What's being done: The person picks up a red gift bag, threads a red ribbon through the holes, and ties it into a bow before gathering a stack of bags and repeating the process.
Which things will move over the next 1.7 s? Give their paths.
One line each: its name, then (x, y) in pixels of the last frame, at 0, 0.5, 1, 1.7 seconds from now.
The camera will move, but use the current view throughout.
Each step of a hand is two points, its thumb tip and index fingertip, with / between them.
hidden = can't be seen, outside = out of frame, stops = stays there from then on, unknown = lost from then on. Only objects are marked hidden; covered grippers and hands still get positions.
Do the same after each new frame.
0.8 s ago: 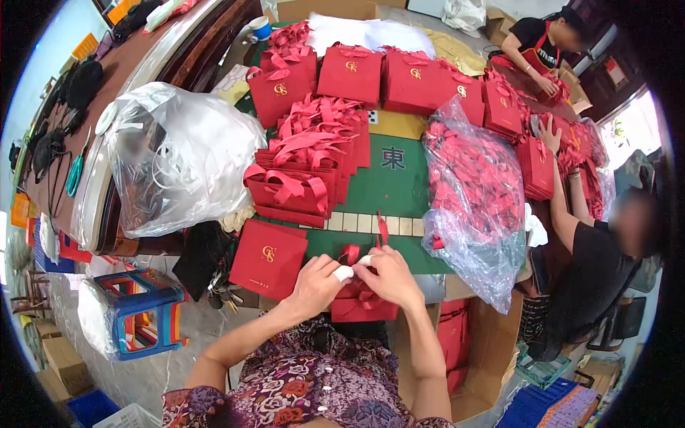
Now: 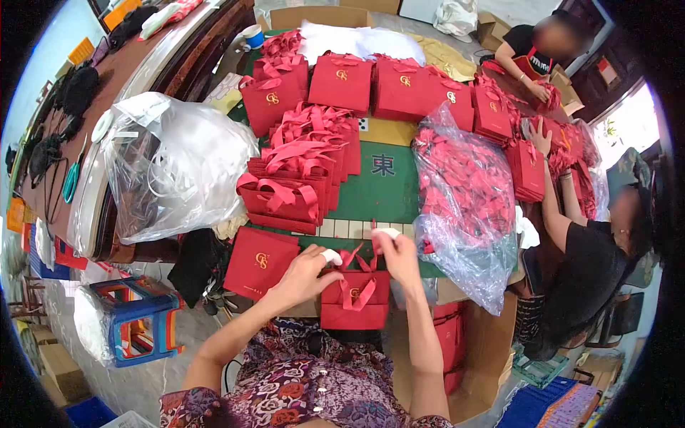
left hand: (339, 274)/(336, 264) (353, 257)/(347, 250) (360, 257)/(356, 251) (339, 292)/(336, 266)
right hand: (377, 236)/(372, 237) (362, 254)/(366, 250) (367, 252)/(364, 246) (394, 217)/(390, 217)

